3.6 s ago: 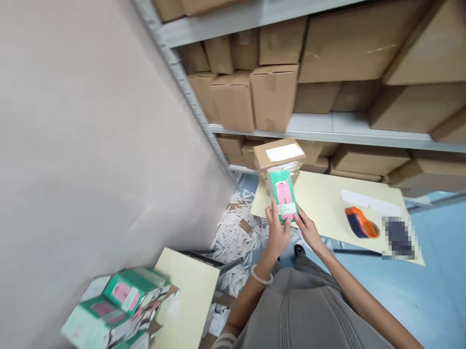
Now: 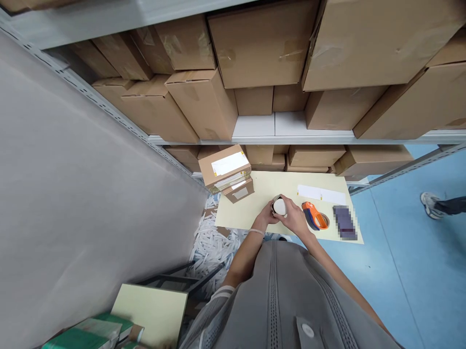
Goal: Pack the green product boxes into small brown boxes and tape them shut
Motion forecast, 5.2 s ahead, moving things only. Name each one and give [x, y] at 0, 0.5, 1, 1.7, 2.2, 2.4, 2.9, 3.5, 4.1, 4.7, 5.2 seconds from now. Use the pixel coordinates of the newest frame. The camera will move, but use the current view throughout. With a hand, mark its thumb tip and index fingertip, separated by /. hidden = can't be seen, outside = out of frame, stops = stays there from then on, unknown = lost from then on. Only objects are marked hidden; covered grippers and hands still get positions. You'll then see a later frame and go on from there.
green product box with pink picture: [277, 209] [270, 197] [268, 196] [261, 191] stops
white thermos bottle: [280, 207] [321, 202] [316, 202] [285, 198] [288, 182] [299, 185] [299, 190] [282, 196] [299, 198] [288, 199] [286, 201]
left hand: [280, 199]/[283, 202] [270, 193]/[273, 199] unknown
right hand: [275, 216]/[279, 197] [340, 199]/[342, 195] [343, 204]/[335, 200] [286, 206]/[278, 216] [305, 193]/[307, 180] [300, 188]/[306, 178] [321, 185]/[315, 184] [311, 185]/[298, 184] [292, 194]/[283, 190] [308, 188]/[304, 179] [308, 195]/[307, 185]

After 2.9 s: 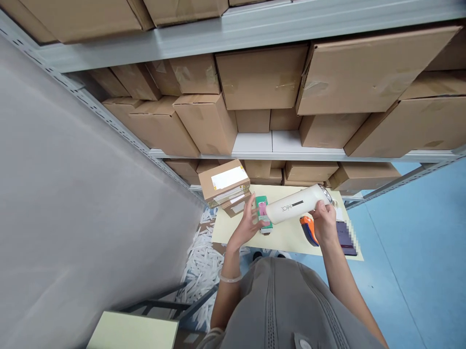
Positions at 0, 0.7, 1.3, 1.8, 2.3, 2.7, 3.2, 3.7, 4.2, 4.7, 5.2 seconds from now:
green product box with pink picture: [263, 212] [263, 212] [263, 212] [263, 212] [263, 212] [264, 211] [263, 209] [278, 206] [276, 216] [280, 218] [274, 221]
white thermos bottle: [297, 205] [281, 211] [298, 213] [287, 214] [285, 216] [303, 222] [317, 234] [321, 221] [322, 218] [321, 221] [314, 223]
left hand: [268, 222]/[255, 193] [269, 218]/[263, 213] [306, 222]/[293, 192] [268, 219]/[268, 207] [277, 227]/[270, 213] [277, 221]/[262, 206] [274, 212]/[257, 205] [276, 220]/[267, 202] [281, 226]/[270, 213] [270, 212]/[283, 220] [265, 219]/[276, 222]
right hand: [318, 200]/[313, 200] [308, 200]/[296, 198] [291, 209]/[282, 205] [305, 203]/[302, 194] [306, 210]/[304, 199] [312, 219]/[319, 210] [323, 233]/[334, 224] [325, 223]/[340, 212] [329, 221]/[347, 208] [326, 226]/[346, 212] [320, 227]/[335, 214]

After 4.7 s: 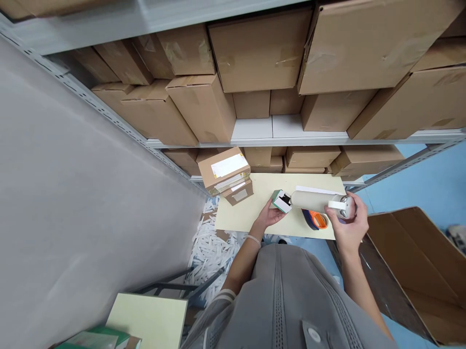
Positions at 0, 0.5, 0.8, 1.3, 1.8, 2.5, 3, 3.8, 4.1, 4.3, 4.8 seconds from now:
green product box with pink picture: [281, 202] [275, 205] stops
white thermos bottle: [323, 204] [315, 206] [316, 208] [312, 207] [294, 204] [293, 199] [286, 202] [293, 198] [286, 201] [285, 198] [275, 202]
left hand: [271, 198]/[284, 205] [266, 206]/[277, 208] [264, 206]/[274, 212] [276, 205]/[277, 203] [270, 202]/[272, 207] [270, 214]/[270, 198] [271, 213]/[267, 193] stops
right hand: [327, 207]/[348, 193] [321, 209]/[336, 196] [320, 210]/[335, 197] [316, 209]/[330, 197] [299, 204]/[308, 191] [299, 201]/[307, 188] [292, 200]/[300, 189] [296, 200]/[308, 189] [290, 197]/[301, 189] [286, 200]/[294, 187] [277, 207]/[272, 195]

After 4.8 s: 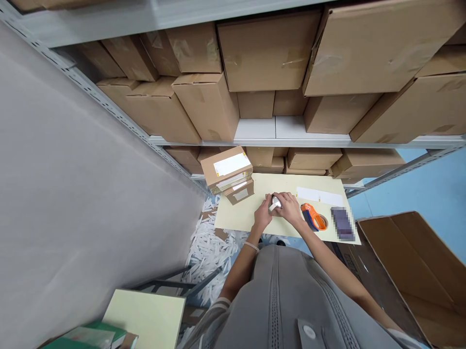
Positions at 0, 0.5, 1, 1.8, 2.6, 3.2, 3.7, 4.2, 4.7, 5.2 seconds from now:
left hand: [271, 214]/[269, 195] [271, 208]/[273, 202] [276, 203]/[273, 203] [274, 205]/[273, 199] [274, 207]/[278, 195] [274, 203]/[278, 200] [275, 201]/[277, 196] [280, 207]/[278, 195] [280, 209]/[276, 193] [273, 211]/[266, 199]
right hand: [278, 207]/[274, 196] [281, 204]/[276, 192] [280, 202]/[278, 191] [281, 204]/[276, 194] [291, 211]/[287, 196] [284, 208]/[281, 199] [282, 202]/[284, 198] [282, 203]/[283, 199] [280, 207]/[274, 194] [278, 209]/[272, 197]

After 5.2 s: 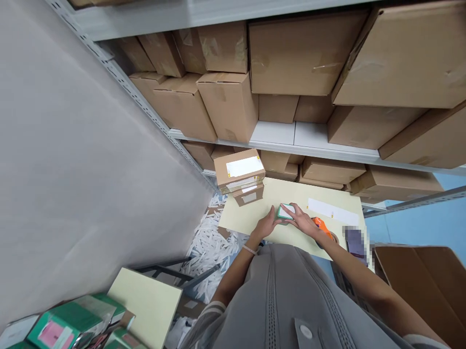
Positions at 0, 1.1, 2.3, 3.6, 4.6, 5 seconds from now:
green product box with pink picture: [285, 212] [270, 182] [274, 182] stops
left hand: [281, 220]/[274, 206] [256, 226]/[250, 215] [136, 293]/[81, 308] unknown
right hand: [287, 219]/[281, 206] [268, 181]/[271, 171] [218, 205]/[210, 181] outside unknown

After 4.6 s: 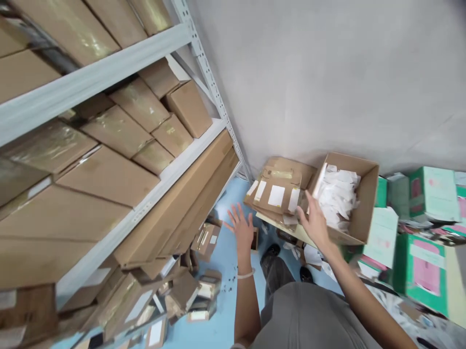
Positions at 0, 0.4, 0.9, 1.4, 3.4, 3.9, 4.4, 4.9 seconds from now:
small brown foldable box with white labels: [277, 193] [277, 192] [281, 178] [371, 202] hidden hidden hidden hidden
left hand: [250, 215]/[238, 205] [246, 196]/[242, 186] [244, 178]/[240, 171] [292, 159]/[291, 148] unknown
right hand: [298, 208]/[304, 192] [267, 208]/[267, 194] [276, 193]/[272, 182] [462, 272]/[456, 254] unknown

